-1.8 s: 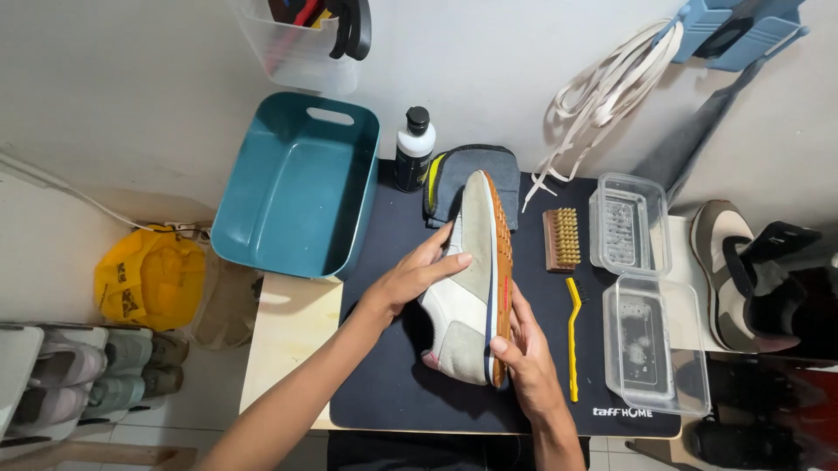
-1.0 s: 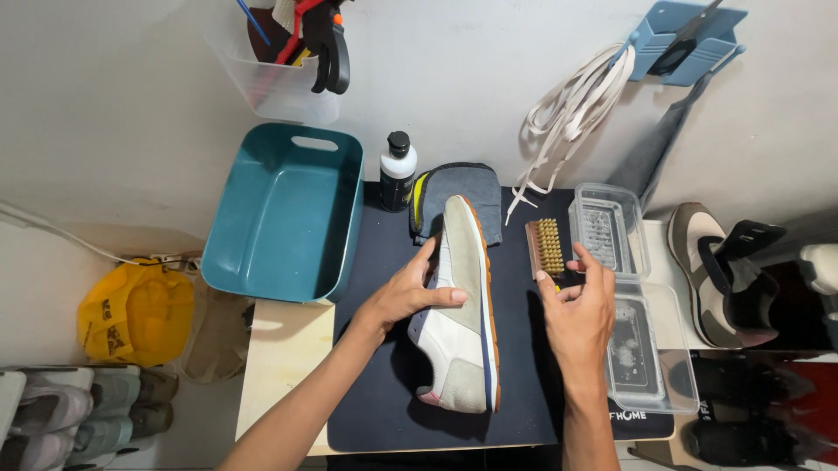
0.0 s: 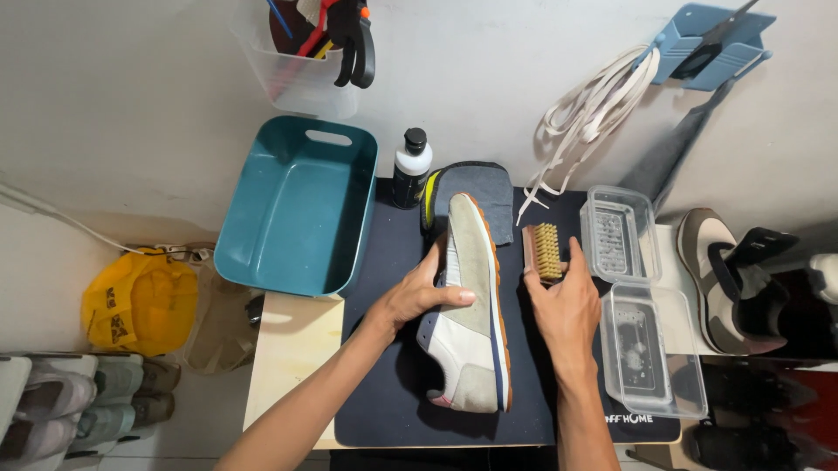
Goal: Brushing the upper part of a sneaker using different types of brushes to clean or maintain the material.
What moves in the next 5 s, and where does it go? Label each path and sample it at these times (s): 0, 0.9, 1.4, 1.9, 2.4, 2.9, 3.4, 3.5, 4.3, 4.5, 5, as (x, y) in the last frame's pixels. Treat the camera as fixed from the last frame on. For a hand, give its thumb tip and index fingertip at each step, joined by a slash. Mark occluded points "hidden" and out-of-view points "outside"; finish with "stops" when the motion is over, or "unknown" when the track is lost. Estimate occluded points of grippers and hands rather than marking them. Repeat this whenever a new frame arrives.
white and grey sneaker with orange sole: (469, 307) (478, 304) (481, 305) (484, 306) (481, 303) (459, 316) (468, 314) (479, 313) (532, 320) (535, 326) (521, 313)
wooden block brush with yellow bristles: (542, 253) (572, 313) (566, 329) (576, 337) (575, 336) (553, 345) (576, 336) (574, 335) (595, 342) (592, 346) (587, 345)
left hand: (484, 300)/(463, 225) (476, 291)/(459, 231) (481, 297)/(463, 227) (487, 309)/(469, 224) (478, 280)/(462, 224) (419, 273)/(409, 280) (459, 278)/(479, 242) (477, 285)/(476, 232) (503, 354)/(514, 269) (499, 326)/(512, 285) (491, 330)/(486, 308)
right hand: (532, 271)/(575, 241) (568, 328)/(553, 289) (604, 325)/(555, 302) (597, 340)/(567, 315) (594, 337)/(573, 313) (569, 343)/(540, 324) (604, 326)/(557, 304) (610, 334)/(559, 302) (557, 358)/(585, 316) (556, 359)/(577, 324) (553, 359)/(562, 323)

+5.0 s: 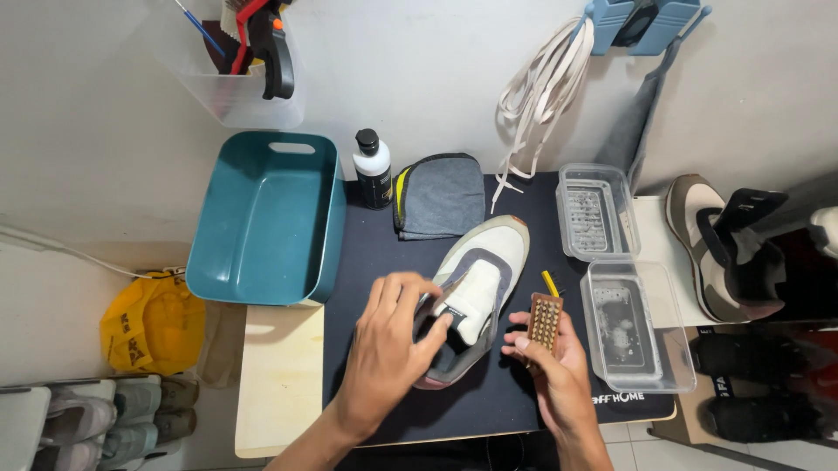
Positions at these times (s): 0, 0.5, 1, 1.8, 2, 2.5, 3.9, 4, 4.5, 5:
white and grey sneaker with orange sole: (471, 298) (480, 297) (468, 298) (438, 294) (436, 294) (436, 299) (448, 305) stops
wooden block brush with yellow bristles: (543, 323) (543, 337) (535, 337) (630, 210) (608, 199) (594, 209) (578, 226) (544, 240) (440, 351) (520, 227)
left hand: (444, 318)/(437, 296) (488, 352)/(467, 366) (467, 378)/(405, 322) (436, 367)/(383, 327) (438, 369)/(383, 323) (440, 374)/(389, 324) (443, 381)/(400, 328) (445, 383)/(400, 328) (438, 381)/(397, 327) (446, 383)/(399, 331)
right hand: (519, 340)/(530, 304) (521, 355)/(526, 313) (516, 359)/(517, 311) (627, 216)/(656, 175) (602, 209)/(622, 177) (598, 222)/(602, 191) (594, 249)/(594, 206) (567, 259)/(559, 220) (476, 361)/(447, 336) (542, 248)/(541, 210)

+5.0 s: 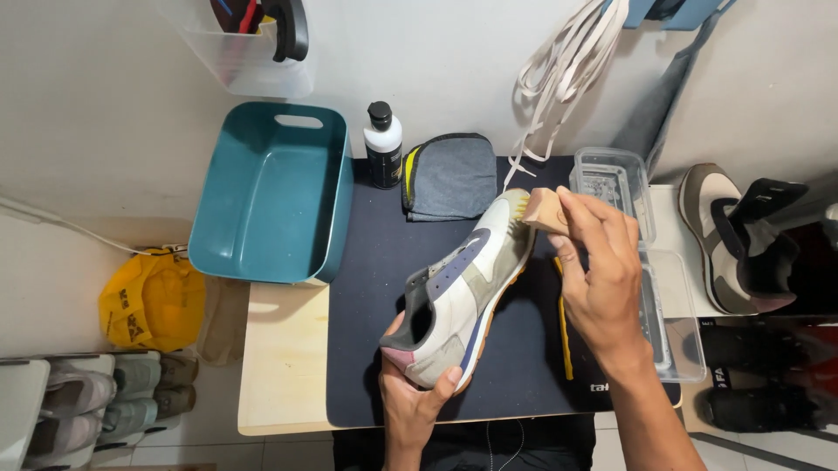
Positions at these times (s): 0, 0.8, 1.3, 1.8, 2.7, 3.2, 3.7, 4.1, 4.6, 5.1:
white and grey sneaker with orange sole: (458, 290) (459, 295) (466, 300) (464, 299) (459, 300) (455, 311) stops
wooden block brush with yellow bristles: (541, 211) (500, 243) (512, 253) (526, 252) (543, 224) (500, 257) (480, 315) (498, 302) (493, 316) (561, 251)
left hand: (456, 370)/(407, 315) (461, 372)/(409, 315) (435, 331)/(440, 269) (468, 302)/(476, 238) (454, 281)/(465, 248) (459, 289)/(476, 265) (461, 281)/(480, 254) (444, 291)/(445, 299) (462, 289)/(479, 260) (459, 291)/(471, 259)
right hand: (563, 233)/(565, 192) (516, 262)/(517, 225) (523, 273)/(534, 232) (535, 266)/(549, 224) (540, 250)/(581, 199) (484, 292)/(491, 255) (466, 354)/(479, 321) (479, 342)/(496, 307) (471, 353)/(490, 322) (552, 268)/(570, 239)

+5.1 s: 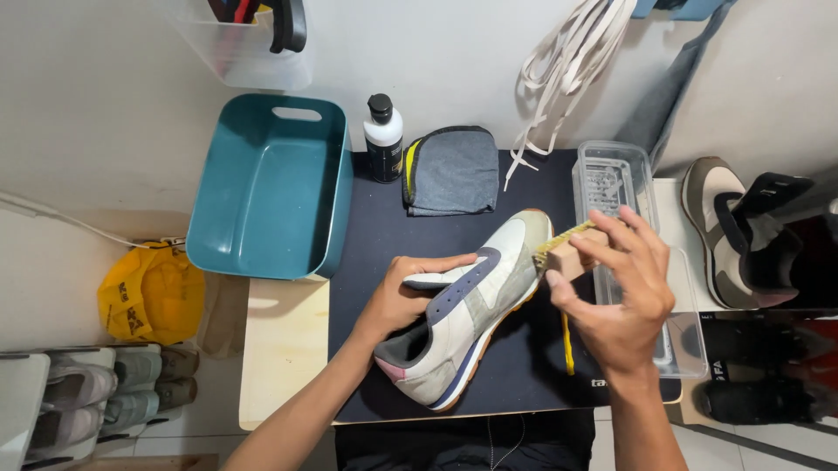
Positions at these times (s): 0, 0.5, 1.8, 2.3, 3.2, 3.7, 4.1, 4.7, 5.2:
wooden block brush with yellow bristles: (567, 251) (686, 189) (616, 179) (612, 184) (664, 177) (641, 196) (645, 187) (613, 199) (582, 206)
right hand: (557, 268)/(576, 239) (716, 172)/(686, 173) (610, 190)/(634, 172) (612, 196)/(627, 181) (669, 173)/(685, 164) (641, 201)/(661, 183) (659, 189)/(663, 177) (620, 200)/(631, 188) (600, 225)/(599, 185)

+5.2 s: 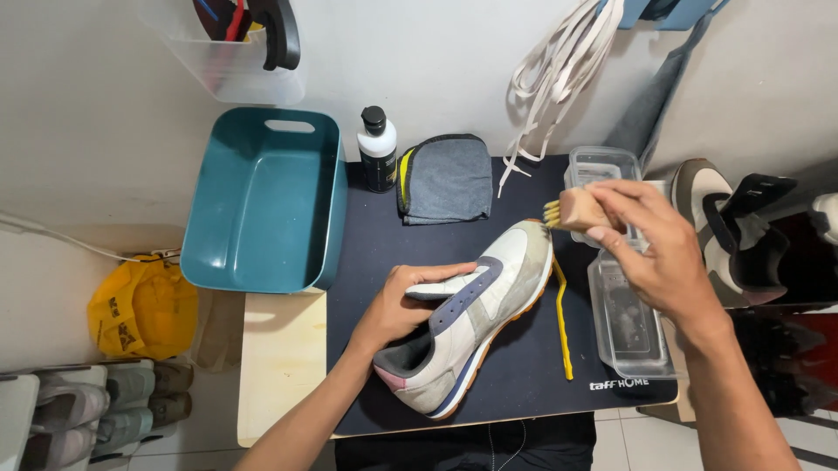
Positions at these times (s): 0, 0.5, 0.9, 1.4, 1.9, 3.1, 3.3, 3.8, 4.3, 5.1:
white and grey sneaker with orange sole: (465, 318) (461, 303) (466, 315) (464, 319) (459, 318) (458, 309) (457, 310) (464, 307) (460, 315) (450, 307)
wooden block brush with yellow bristles: (575, 211) (446, 347) (500, 262) (480, 276) (473, 306) (510, 280) (556, 235) (458, 349) (518, 261) (480, 306)
left hand: (461, 302)/(474, 266) (452, 290)/(465, 260) (458, 299)/(471, 261) (449, 303)/(467, 262) (448, 297)/(466, 262) (451, 281)/(465, 259) (460, 290)/(463, 257) (447, 290)/(464, 262) (454, 290)/(466, 261) (439, 278)/(452, 255)
right hand: (593, 229)/(591, 190) (468, 357)/(451, 325) (512, 283)/(517, 244) (499, 294)/(493, 254) (485, 327)/(491, 285) (530, 296)/(535, 268) (559, 254)/(581, 220) (472, 377)/(472, 328) (521, 285)/(535, 243) (513, 316)/(493, 292)

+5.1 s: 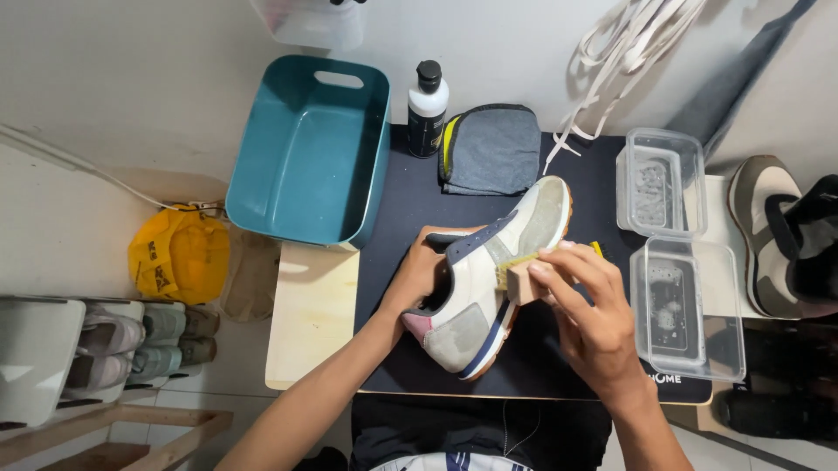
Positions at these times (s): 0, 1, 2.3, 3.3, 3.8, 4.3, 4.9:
wooden block brush with yellow bristles: (524, 279) (495, 317) (496, 275) (487, 280) (468, 350) (504, 292) (468, 328)
left hand: (478, 249)/(494, 227) (457, 251)/(456, 230) (447, 255)/(459, 236) (460, 258)/(459, 236) (454, 259)/(460, 239) (453, 259)/(467, 237) (471, 274)/(502, 250)
right hand: (558, 292)/(540, 265) (485, 335)/(495, 311) (484, 292)/(486, 274) (476, 295)/(479, 279) (451, 386)/(460, 382) (487, 302)/(494, 286) (456, 345)/(441, 337)

